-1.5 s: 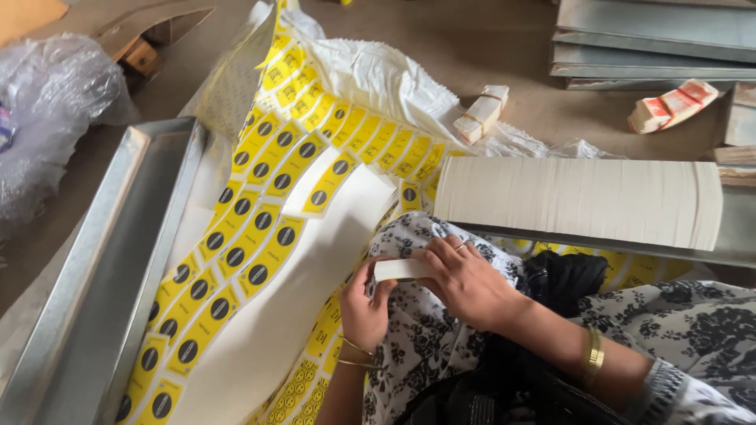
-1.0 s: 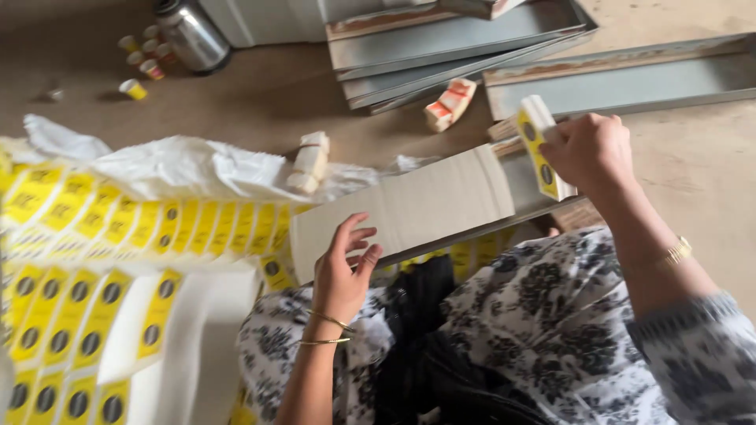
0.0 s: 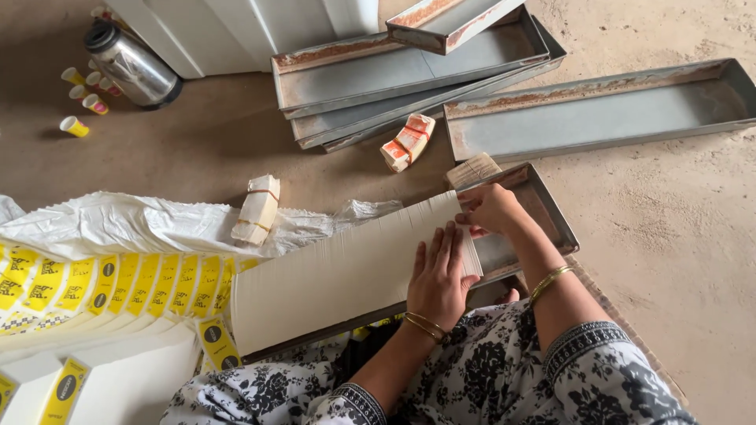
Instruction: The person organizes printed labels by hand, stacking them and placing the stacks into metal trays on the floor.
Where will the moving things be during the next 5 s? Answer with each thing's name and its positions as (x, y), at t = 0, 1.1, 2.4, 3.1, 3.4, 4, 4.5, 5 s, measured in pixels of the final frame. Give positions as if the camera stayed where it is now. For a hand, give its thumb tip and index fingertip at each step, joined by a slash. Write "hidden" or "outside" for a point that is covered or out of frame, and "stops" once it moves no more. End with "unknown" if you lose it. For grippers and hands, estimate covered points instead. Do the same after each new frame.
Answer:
stack of yellow printed labels: (61, 396) (61, 396) (93, 367) (75, 391) (98, 375) (171, 370) outside outside
left hand: (479, 279)/(457, 228) (474, 278)/(451, 230) (112, 372)/(79, 367) (39, 385)/(26, 368) (32, 389)/(16, 360) (132, 423)/(85, 388) outside outside
right hand: (459, 218)/(458, 198) (470, 231)/(460, 201) (456, 203)/(441, 193) (81, 353)/(100, 354) (94, 362)/(110, 351) (189, 364)/(194, 332) outside outside

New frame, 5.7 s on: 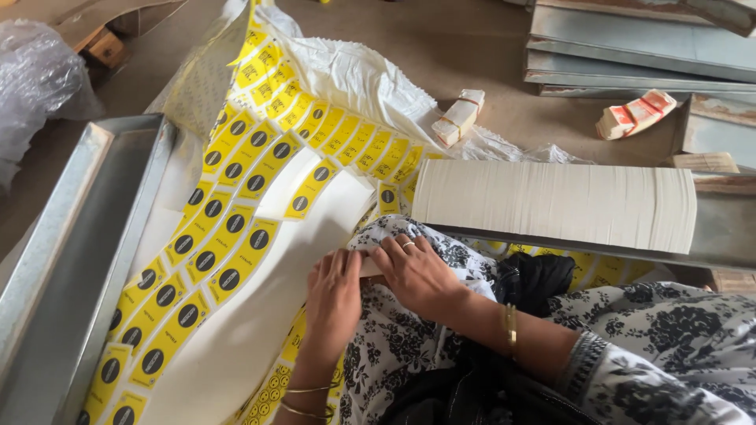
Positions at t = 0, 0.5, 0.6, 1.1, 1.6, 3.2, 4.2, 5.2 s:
stack of yellow printed labels: (378, 264) (685, 163) outside (699, 198) (711, 197) hidden hidden hidden
stack of yellow printed labels: (310, 189) (310, 189) (310, 189) (310, 189) (310, 189) (308, 187) (319, 174) (327, 175)
left hand: (347, 272)/(356, 252) (510, 214)/(528, 160) (539, 218)/(556, 165) (644, 217)/(653, 187) (728, 241)/(726, 176) (337, 198)/(318, 188) (289, 162)/(275, 138) (276, 166)/(271, 143)
right hand: (386, 275)/(375, 245) (687, 179)/(705, 169) outside (700, 195)/(711, 196) (712, 170)/(710, 166) (626, 189)/(616, 178) (323, 159)/(325, 162) (339, 166)/(337, 163)

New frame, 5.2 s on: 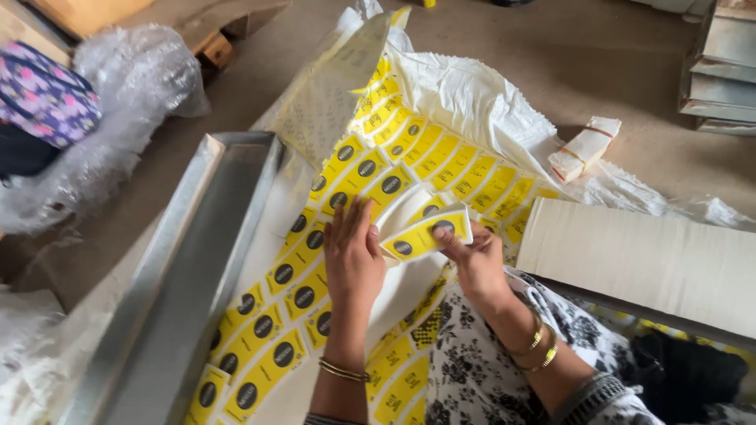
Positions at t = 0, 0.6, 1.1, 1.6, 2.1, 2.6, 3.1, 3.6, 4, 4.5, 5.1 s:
stack of yellow printed labels: (425, 235) (434, 235) (436, 243) (436, 250) (434, 242) (438, 173) (479, 336) (499, 325) (515, 335) (525, 374) (501, 371)
left hand: (372, 227)/(368, 200) (371, 232)/(365, 206) (371, 233)/(361, 206) (372, 233)/(362, 205) (370, 232)/(361, 202) (369, 230)/(360, 202) (422, 291)/(412, 259) (432, 317)/(430, 271) (417, 304)/(448, 262) (481, 326)/(468, 305) (454, 312)/(453, 294)
right hand: (441, 226)/(436, 220) (455, 222)/(457, 219) (451, 243)/(438, 216) (438, 255)/(447, 243) (442, 247)/(445, 235) (457, 173)/(448, 156) (527, 349)/(500, 308) (505, 331)/(502, 287) (504, 322)/(505, 291) (512, 355)/(502, 322) (505, 368)/(480, 302)

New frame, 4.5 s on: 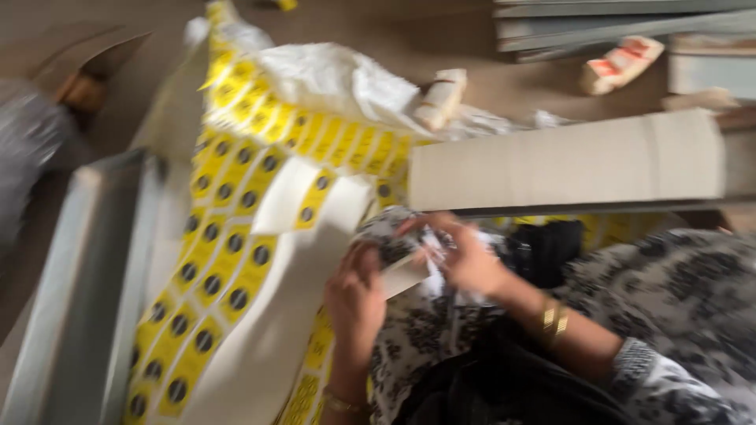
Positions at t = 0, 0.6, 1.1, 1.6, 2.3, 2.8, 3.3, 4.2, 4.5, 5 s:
stack of yellow printed labels: (402, 275) (392, 275) (370, 291) (374, 290) (457, 236) (738, 85) (704, 126) (722, 130) (729, 132) hidden
left hand: (379, 259)/(371, 248) (358, 257)/(360, 244) (299, 296)/(322, 256) (294, 314)/(318, 266) (438, 248)/(440, 221) (513, 174)/(510, 151) (590, 159)/(586, 142) (751, 161)/(732, 92) (750, 164)/(748, 98) (460, 242)/(448, 235)
right hand: (405, 272)/(393, 248) (388, 277)/(366, 235) (398, 287)/(379, 257) (410, 281)/(387, 257) (485, 260)/(473, 220) (737, 110)/outside (695, 120)/(716, 119) (698, 109)/(700, 108) (703, 108)/(705, 107) outside

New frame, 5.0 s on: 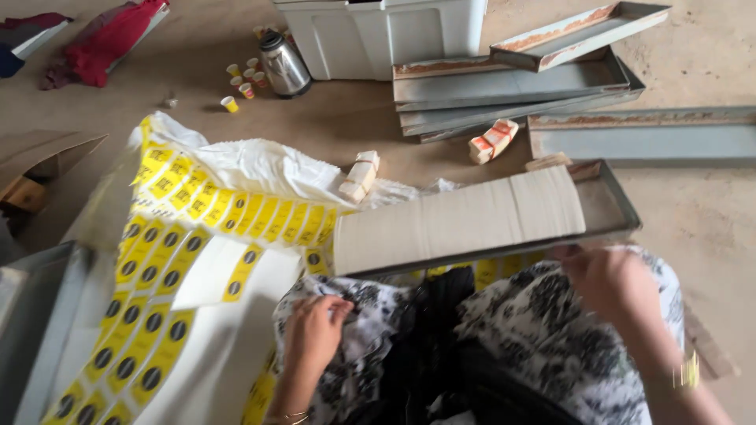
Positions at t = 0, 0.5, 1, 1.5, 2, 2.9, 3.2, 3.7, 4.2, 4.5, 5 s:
stack of yellow printed labels: (242, 273) (242, 273) (234, 306) (231, 288) (228, 283) (230, 281) (230, 281) (223, 281) (323, 245) (296, 312) (306, 349)
left hand: (356, 302)/(348, 298) (379, 332)/(357, 339) (253, 289)/(245, 283) (243, 276)/(230, 267) (201, 279)/(171, 255) (194, 284)/(168, 258) (196, 283)/(167, 257) (190, 280)/(165, 257) (181, 286)/(164, 270) (281, 333)/(271, 296) (289, 355)/(294, 329)
right hand: (568, 255)/(579, 272) (567, 368)/(557, 307) (359, 340)/(349, 292) (267, 263)/(270, 270) (227, 281)/(237, 281) (221, 262)/(231, 254) (214, 277)/(235, 259) (217, 291)/(235, 265) (327, 247)/(333, 235) (292, 338)/(300, 300) (327, 357)/(309, 319)

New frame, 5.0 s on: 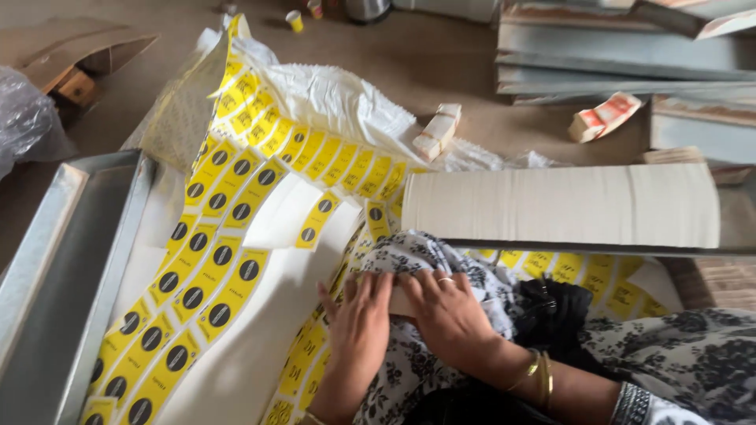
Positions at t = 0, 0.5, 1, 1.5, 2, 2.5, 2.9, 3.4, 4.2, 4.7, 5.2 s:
stack of yellow printed labels: (399, 299) (402, 292) (397, 279) (424, 285) (436, 286) (411, 278) (498, 205) (712, 191) (721, 183) (718, 180) (713, 183)
left hand: (376, 298)/(384, 273) (395, 306)/(389, 261) (333, 299)/(349, 259) (433, 261)/(405, 230) (413, 252)/(402, 237) (379, 289)/(386, 251) (456, 226)/(479, 173) (606, 202)/(638, 159) (734, 231)/(720, 168) (726, 215)/(716, 160) (674, 143)/(660, 135)
right hand: (420, 313)/(407, 269) (413, 311)/(407, 268) (405, 303)/(417, 258) (415, 311)/(418, 265) (443, 284)/(433, 243) (432, 301)/(430, 268) (516, 224)/(515, 199) (704, 195)/(747, 193) (711, 175)/(712, 165) (716, 182)/(710, 155) (711, 178)/(705, 147)

